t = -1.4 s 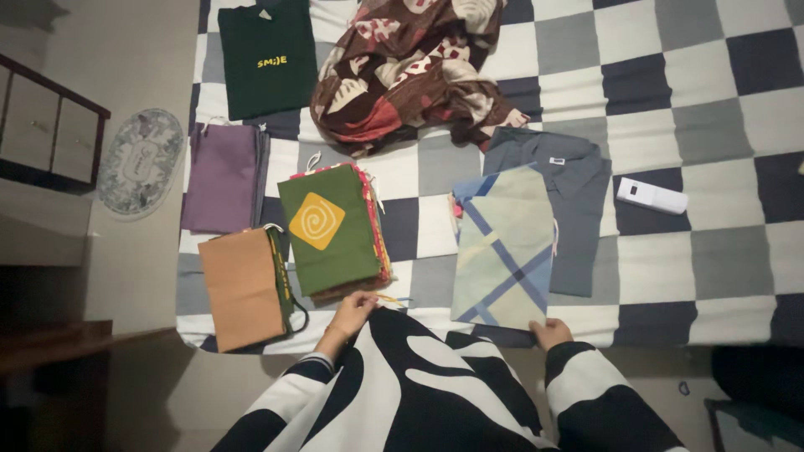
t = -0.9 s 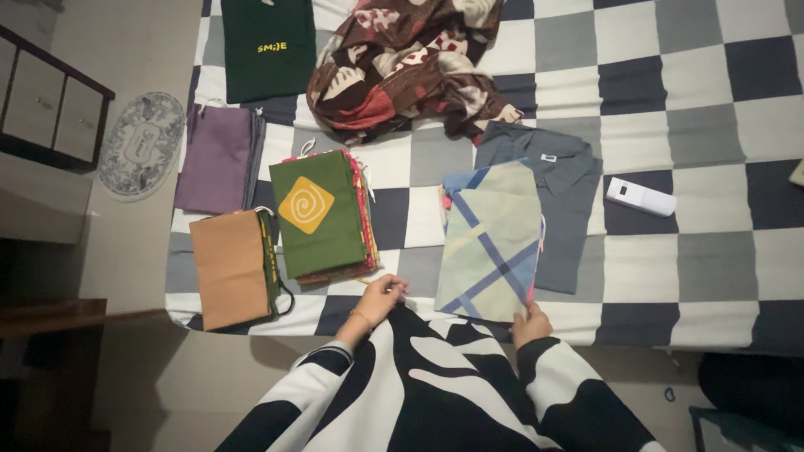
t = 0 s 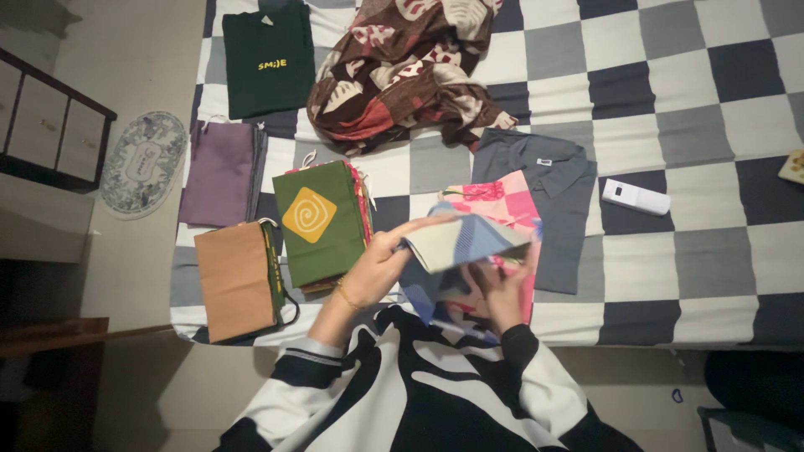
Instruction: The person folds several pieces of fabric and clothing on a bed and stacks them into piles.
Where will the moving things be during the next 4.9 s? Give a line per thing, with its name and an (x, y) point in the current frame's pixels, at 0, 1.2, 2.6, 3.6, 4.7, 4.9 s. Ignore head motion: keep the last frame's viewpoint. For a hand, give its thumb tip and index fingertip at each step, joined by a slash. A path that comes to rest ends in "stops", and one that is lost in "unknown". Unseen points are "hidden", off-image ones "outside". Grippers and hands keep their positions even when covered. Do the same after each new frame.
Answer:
pale green and blue plaid pillowcase: (462, 257) (461, 242) (493, 237) (504, 250) (526, 206) (516, 190)
left hand: (410, 244)/(442, 215) (366, 347)/(359, 343) (428, 269)/(425, 256) (459, 241)/(448, 241) (493, 224)/(489, 215) (488, 223)/(516, 195)
right hand: (479, 271)/(513, 247) (462, 246)/(476, 212) (528, 247)/(539, 225) (554, 248)/(558, 249) (501, 245)/(512, 213) (507, 244)/(504, 230)

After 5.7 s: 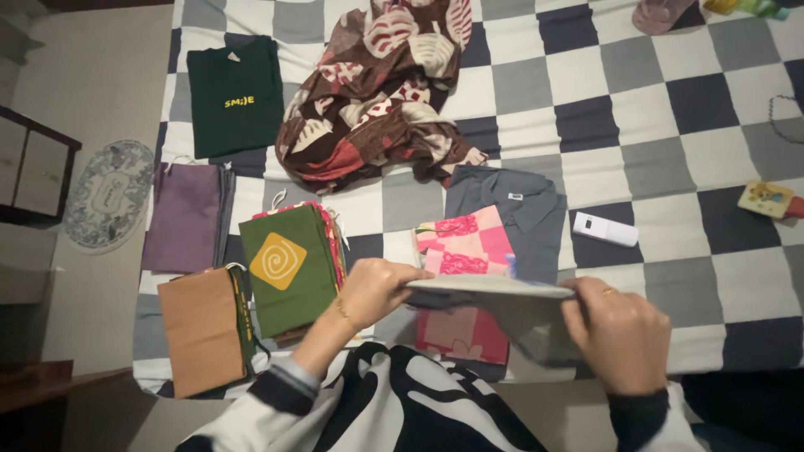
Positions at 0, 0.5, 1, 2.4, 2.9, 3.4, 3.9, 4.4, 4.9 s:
pale green and blue plaid pillowcase: (496, 299) (452, 317) (427, 271) (430, 274) (444, 297) (436, 288) (401, 277) (407, 275) (395, 274)
left hand: (409, 292)/(431, 273) (349, 328)/(367, 312) (368, 239)/(361, 241) (439, 298)/(429, 261) (407, 284)/(397, 271) (428, 289)/(404, 265) (329, 268)/(321, 259) (338, 277)/(332, 287) (323, 261)/(327, 268)
right hand: (567, 304)/(565, 289) (560, 324)/(552, 306) (511, 244)/(513, 218) (456, 273)/(439, 278) (478, 287)/(486, 279) (456, 299)/(468, 290) (398, 322)/(399, 306) (449, 340)/(448, 312) (474, 303)/(482, 306)

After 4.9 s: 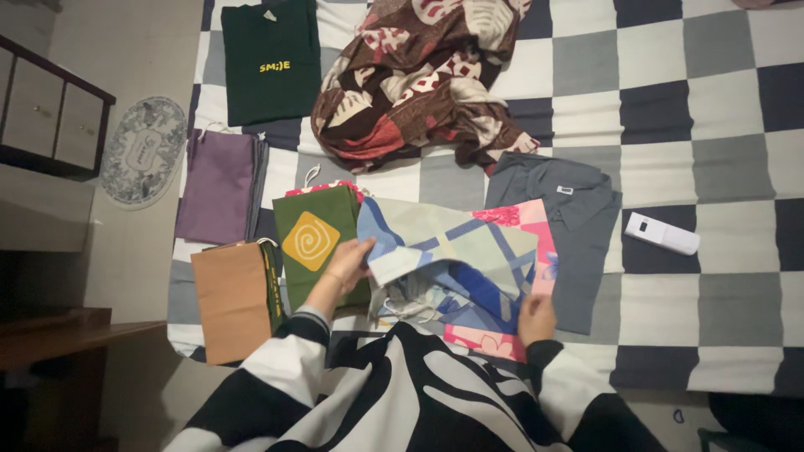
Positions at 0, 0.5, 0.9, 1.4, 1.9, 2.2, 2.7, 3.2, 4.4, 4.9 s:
pale green and blue plaid pillowcase: (446, 257) (454, 266) (454, 264) (461, 269) (462, 263) (455, 266) (452, 267) (458, 269) (464, 269) (497, 262)
left hand: (374, 239)/(377, 246) (369, 278)/(364, 271) (378, 271)/(371, 277) (386, 274)/(376, 281) (385, 236)/(374, 238) (382, 276)/(380, 276) (407, 294)/(404, 293) (410, 292)/(409, 302) (414, 266)/(421, 264) (426, 267)/(424, 261)
right hand: (527, 295)/(534, 299) (533, 297)/(525, 302) (515, 302)/(518, 301) (521, 301)/(539, 308) (541, 282)/(550, 285) (525, 303)/(531, 303) (457, 317)/(451, 314) (458, 310)/(451, 309) (524, 300)/(515, 292) (557, 338)/(557, 337)

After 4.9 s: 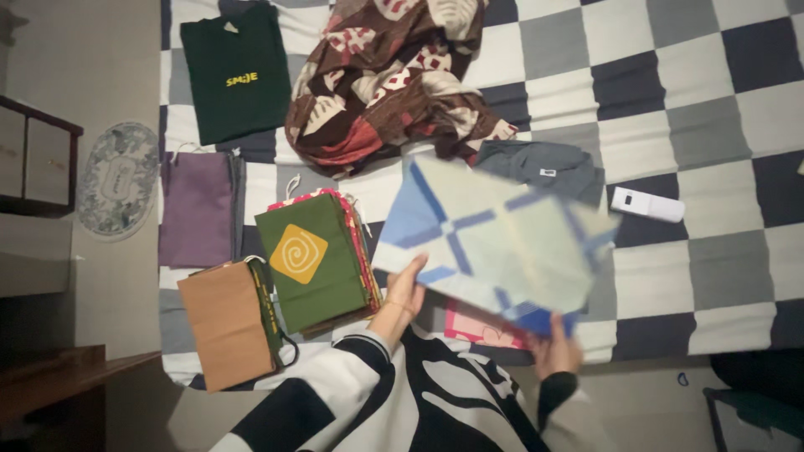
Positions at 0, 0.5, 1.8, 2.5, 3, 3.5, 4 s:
pale green and blue plaid pillowcase: (492, 245) (477, 256) (514, 285) (518, 277) (509, 280) (308, 222) (313, 230)
left hand: (422, 258)/(419, 253) (417, 257)/(414, 250) (493, 348)/(507, 324) (485, 292)/(476, 281) (493, 303)/(490, 280) (275, 257)/(253, 224) (295, 271)/(275, 258)
right hand: (560, 315)/(559, 313) (515, 246)/(522, 229) (553, 280)/(544, 283) (539, 295)/(538, 299) (537, 302)/(510, 306) (359, 237)/(363, 202) (349, 258)/(358, 228)

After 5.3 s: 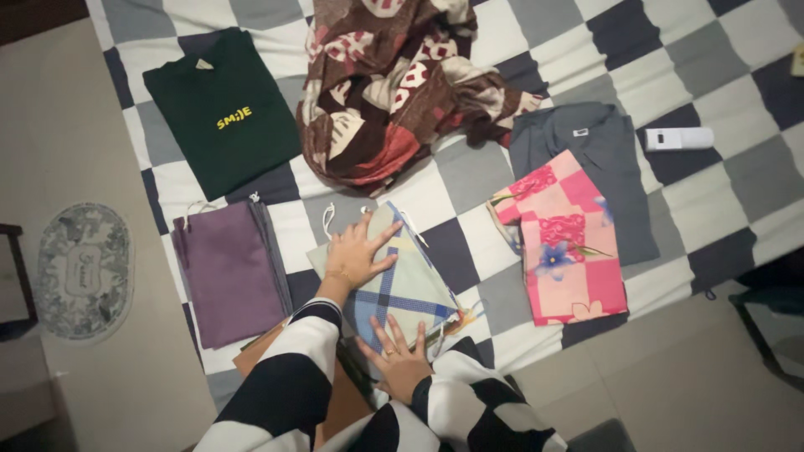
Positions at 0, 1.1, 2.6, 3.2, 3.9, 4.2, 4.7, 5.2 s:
pale green and blue plaid pillowcase: (383, 291) (477, 276) stops
pink checkered floral pillowcase: (565, 245) (565, 245) (617, 224) (601, 250) (609, 237) (656, 201) (673, 189) (700, 169)
left hand: (395, 260)/(400, 224) (434, 340)/(406, 349) (627, 243)/(630, 246) (755, 304)/(729, 285) (533, 277)/(536, 262) (576, 248)/(579, 239) (594, 187)/(579, 199) (781, 239)/(770, 239)
right hand: (376, 388)/(358, 338) (639, 308)/(662, 279) (741, 211)/(723, 203) (717, 303)/(682, 253) outside outside outside outside

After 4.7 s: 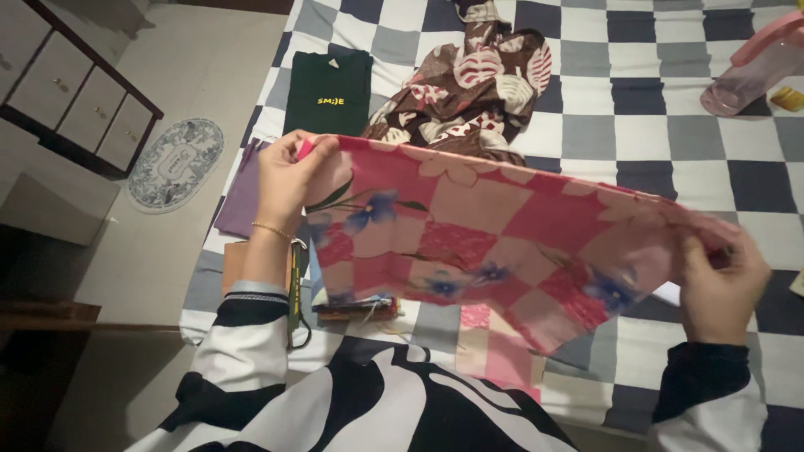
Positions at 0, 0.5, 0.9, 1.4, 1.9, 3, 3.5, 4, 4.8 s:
pink checkered floral pillowcase: (490, 232) (508, 223) (522, 296) (513, 279) (482, 275) (456, 292) (541, 244) (499, 313) (499, 306)
left hand: (330, 144)/(323, 148) (451, 233)/(450, 234) (483, 296)/(488, 262) (464, 284)/(479, 270) (420, 241)/(445, 238) (430, 258)/(434, 258) (462, 258)/(468, 251) (449, 312)/(440, 318) (461, 284)/(451, 287)
right hand: (682, 237)/(688, 238) (509, 272)/(520, 269) (501, 277)/(489, 273) (488, 285)/(489, 274) (545, 300)/(558, 287) (508, 319)/(502, 301) (576, 303)/(568, 290) (530, 346)/(526, 354) (532, 319)/(534, 325)

